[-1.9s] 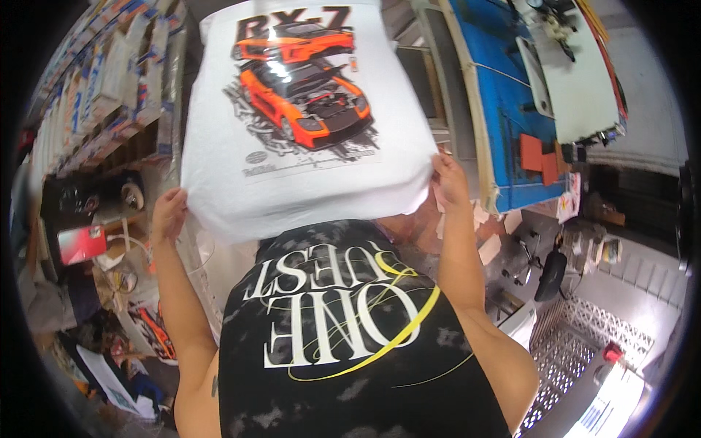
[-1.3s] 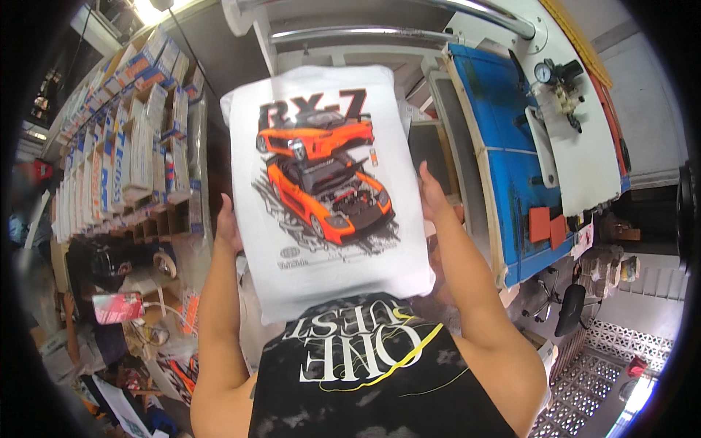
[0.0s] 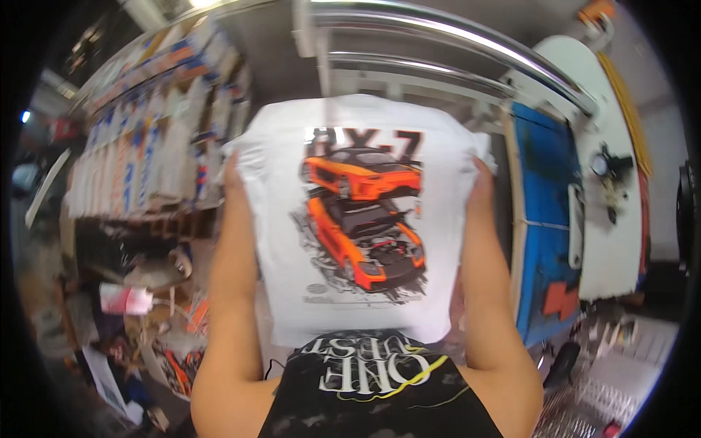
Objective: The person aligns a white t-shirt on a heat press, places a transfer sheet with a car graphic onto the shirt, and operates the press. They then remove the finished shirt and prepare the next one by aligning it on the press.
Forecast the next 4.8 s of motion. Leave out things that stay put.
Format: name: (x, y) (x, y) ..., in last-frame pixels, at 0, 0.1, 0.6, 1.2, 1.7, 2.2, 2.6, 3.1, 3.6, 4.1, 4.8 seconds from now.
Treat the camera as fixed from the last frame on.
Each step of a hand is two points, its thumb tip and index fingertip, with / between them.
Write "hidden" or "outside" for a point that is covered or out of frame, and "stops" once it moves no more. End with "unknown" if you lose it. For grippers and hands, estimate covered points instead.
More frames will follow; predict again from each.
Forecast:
white t-shirt with orange car graphic: (359, 214) (359, 213) (361, 220) (361, 221) (361, 220) (360, 215) (356, 211) (362, 218) (364, 232) (347, 243) (370, 340)
heat press head with blue platen: (570, 208) (570, 208) (570, 208) (570, 208) (570, 208) (570, 208) (570, 208) (570, 208) (566, 200) (513, 209) (386, 237)
left hand: (235, 147)/(252, 143) (233, 142)/(255, 140) (276, 218)/(273, 208) (312, 263)/(308, 244) (295, 230)/(286, 218) (255, 147)/(267, 143) (247, 151)/(258, 144) (264, 216)/(258, 203) (314, 290)/(313, 284) (308, 284)/(305, 277) (305, 370)/(304, 364)
right hand: (473, 155)/(466, 151) (472, 153)/(465, 149) (434, 232)/(446, 213) (407, 282)/(417, 261) (439, 233)/(448, 227) (470, 149)/(458, 144) (467, 153)/(468, 145) (506, 204)/(511, 198) (574, 273)/(588, 274) (516, 302)/(540, 294) (375, 335)/(441, 347)

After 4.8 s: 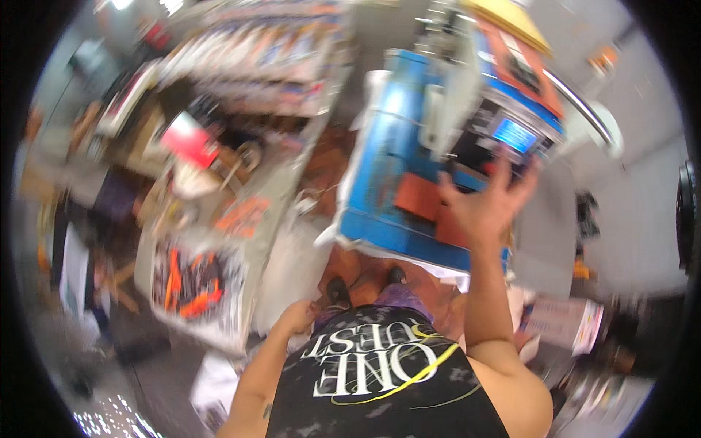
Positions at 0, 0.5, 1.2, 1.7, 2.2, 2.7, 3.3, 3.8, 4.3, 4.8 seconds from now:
heat press head with blue platen: (449, 148) (449, 162) (456, 166) (461, 160) (456, 159) (453, 161) (462, 182) (480, 166) (445, 140) (447, 143)
black drinking bottle: (210, 115) (210, 115) (210, 115) (210, 115) (210, 115) (210, 115) (210, 115) (210, 115) (210, 121) (205, 92)
left hand: (316, 314)/(316, 310) (342, 346)/(340, 342) unknown
right hand: (449, 178)/(502, 142) (454, 180)/(492, 150) (436, 204)/(449, 194) (434, 195)/(446, 187) (439, 185)/(451, 182) (448, 177)/(460, 175) (441, 196)/(452, 194) (441, 205)/(452, 209) (452, 204)/(467, 223) (454, 205)/(467, 217)

